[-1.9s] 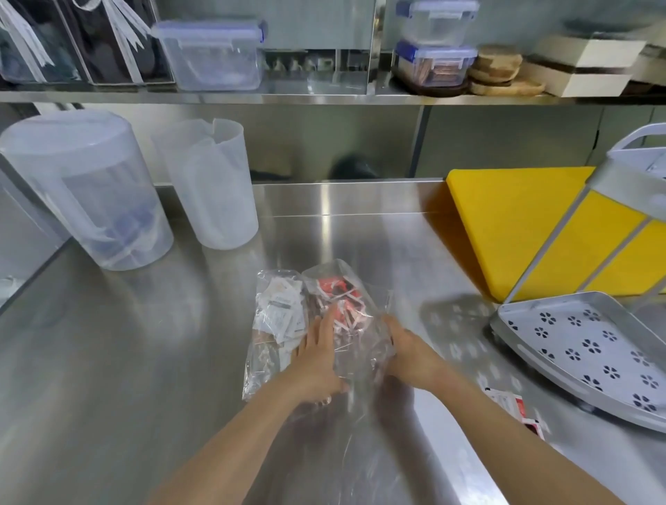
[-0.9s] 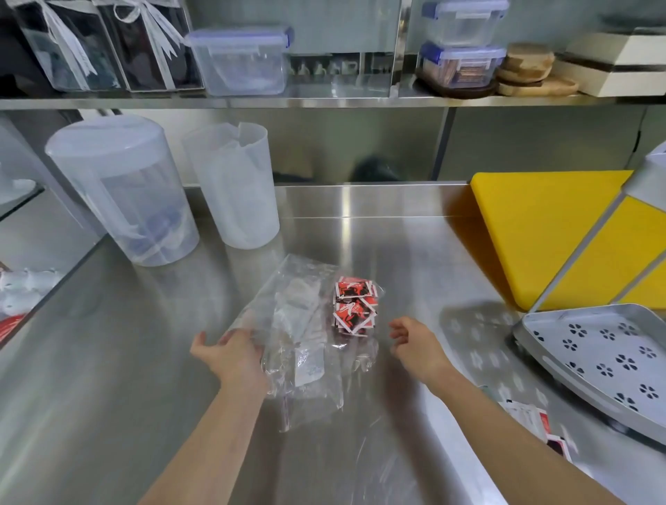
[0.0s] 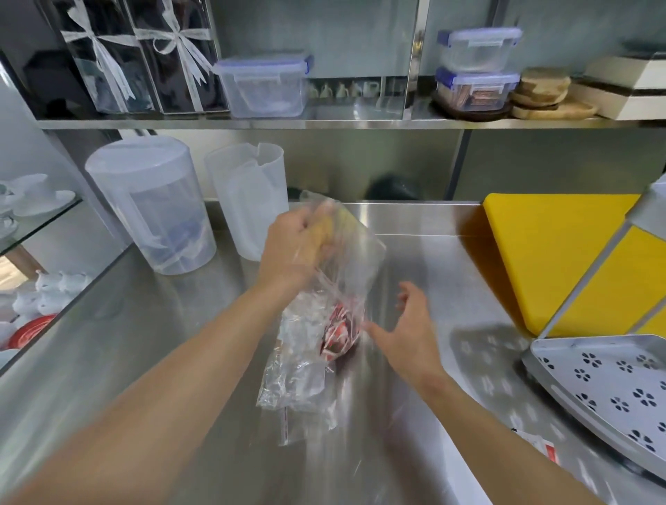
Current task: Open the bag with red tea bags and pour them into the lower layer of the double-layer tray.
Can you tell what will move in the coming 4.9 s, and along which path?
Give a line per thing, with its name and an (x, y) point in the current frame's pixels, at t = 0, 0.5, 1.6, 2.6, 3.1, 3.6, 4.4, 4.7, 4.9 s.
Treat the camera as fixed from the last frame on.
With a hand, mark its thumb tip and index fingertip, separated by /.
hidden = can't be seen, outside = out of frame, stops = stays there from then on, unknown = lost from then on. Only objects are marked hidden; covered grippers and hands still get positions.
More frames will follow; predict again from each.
clear plastic bag for red tea bags: (341, 286) (369, 306) (408, 299) (464, 291) (494, 307) (514, 302) outside outside outside
bunch of red tea bags: (339, 333) (359, 367) (403, 372) (451, 362) (461, 359) (522, 366) outside outside outside
left hand: (329, 196)/(330, 236) (332, 189)/(337, 209) (367, 214)/(365, 226) (460, 305)/(443, 282) (532, 296)/(514, 273) (560, 269)/(530, 258) (657, 357)/(653, 347) outside outside/(649, 423)
right hand: (361, 317)/(395, 285) (410, 258)/(416, 283) (437, 350)/(441, 278) (460, 270)/(488, 287) (544, 329)/(535, 309) (602, 390)/(602, 383) outside outside outside

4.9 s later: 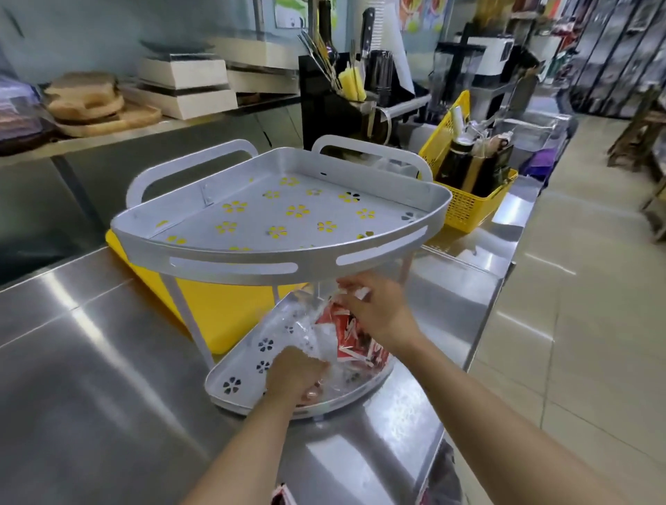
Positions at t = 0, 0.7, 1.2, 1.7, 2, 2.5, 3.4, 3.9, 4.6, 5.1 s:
clear plastic bag for red tea bags: (338, 344) (324, 341) (317, 344) (308, 318) (309, 318) (315, 320) (329, 319) (338, 324) (309, 307) (317, 324)
bunch of red tea bags: (352, 335) (336, 348) (326, 333) (319, 296) (322, 299) (321, 304) (332, 308) (330, 334) (301, 352) (301, 352)
left hand: (326, 361)/(315, 369) (309, 317)/(310, 321) (272, 307)/(269, 307) (254, 270)/(256, 273) (266, 273)/(271, 275) (270, 264)/(274, 259) (238, 257)/(251, 251) (287, 297)/(273, 280) (227, 265)/(240, 252) (218, 268)/(233, 268)
right hand: (336, 295)/(335, 280) (343, 306)/(329, 289) (369, 307)/(362, 309) (372, 248)/(358, 244) (365, 244)/(356, 237) (375, 251)/(361, 247) (351, 259)/(356, 264) (354, 258)/(352, 251) (356, 277)/(362, 272) (367, 262)/(375, 254)

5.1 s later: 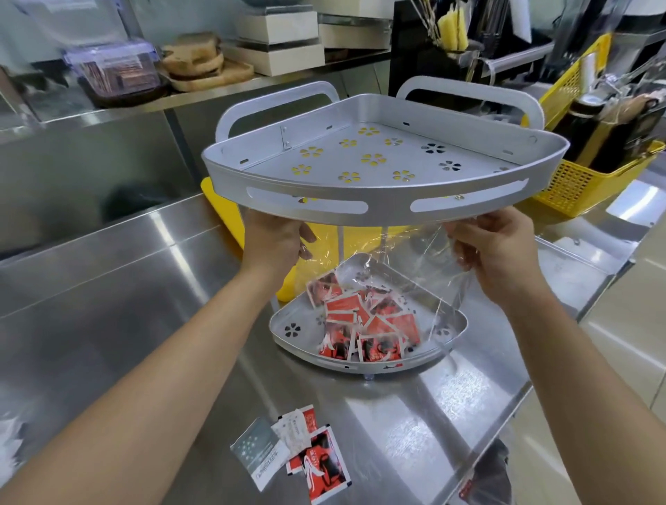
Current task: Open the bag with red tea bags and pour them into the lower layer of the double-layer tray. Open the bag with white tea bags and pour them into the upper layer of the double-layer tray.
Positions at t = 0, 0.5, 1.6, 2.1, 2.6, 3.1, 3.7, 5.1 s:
clear plastic bag for red tea bags: (380, 276) (318, 391) (94, 443) (104, 425) (52, 432) stops
clear plastic bag of white tea bags: (8, 448) (8, 448) (8, 448) outside outside outside outside outside
left hand: (289, 214)/(303, 216) (279, 278)/(272, 289) (0, 442)/outside outside outside outside outside outside
right hand: (443, 226)/(453, 216) (398, 315)/(408, 310) (228, 359)/(231, 348) (189, 346)/(199, 313) outside/(23, 484) outside outside outside/(29, 501)

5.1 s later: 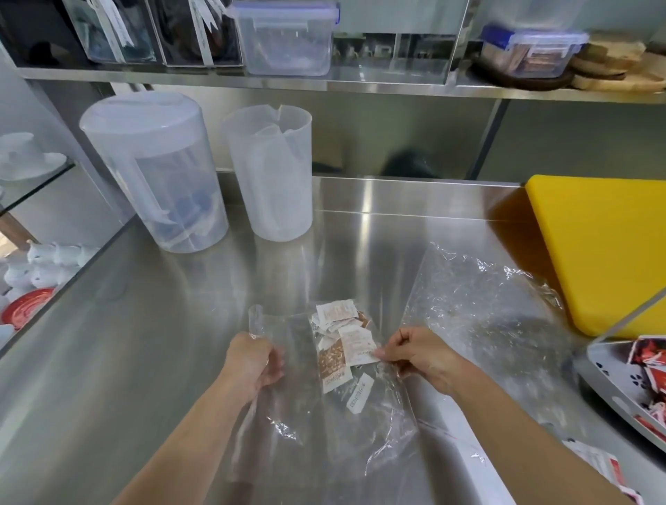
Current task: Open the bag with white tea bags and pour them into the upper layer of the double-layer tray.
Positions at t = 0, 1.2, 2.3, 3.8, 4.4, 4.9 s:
clear plastic bag of white tea bags: (333, 375) (361, 318) (382, 326) (663, 337) hidden hidden
left hand: (271, 347)/(277, 347) (352, 207)/(356, 200) (393, 323)/(356, 230) outside/(660, 221) unknown
right hand: (372, 358)/(389, 350) (389, 246)/(391, 196) (425, 246)/(418, 246) outside unknown

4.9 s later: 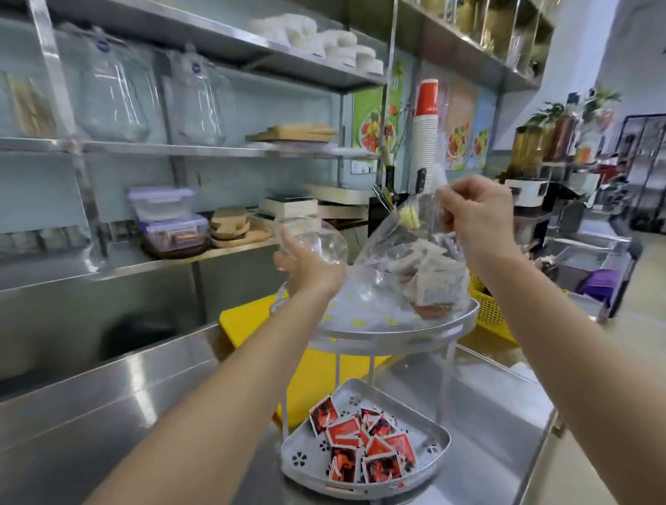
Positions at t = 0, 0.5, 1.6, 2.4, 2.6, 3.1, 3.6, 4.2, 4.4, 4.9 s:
clear plastic bag of white tea bags: (401, 266) (388, 294) (396, 284) (379, 285) (375, 286) (369, 282) (382, 232) (397, 214) (400, 207) (387, 213)
left hand: (347, 266)/(287, 236) (361, 278)/(356, 283) (360, 228)/(369, 247) (338, 243)/(355, 253) (325, 246)/(342, 256) (310, 244)/(330, 253) (323, 200)/(327, 205) (334, 160)/(341, 167) (335, 161)/(342, 164) (320, 143)/(330, 153)
right hand: (437, 188)/(440, 198) (360, 249)/(364, 252) (435, 260)/(428, 265) (427, 265)/(416, 267) (429, 282)/(410, 259) (419, 263)/(425, 267) (441, 177)/(446, 174) (464, 113)/(467, 115) (466, 102)/(469, 104) (459, 89)/(463, 93)

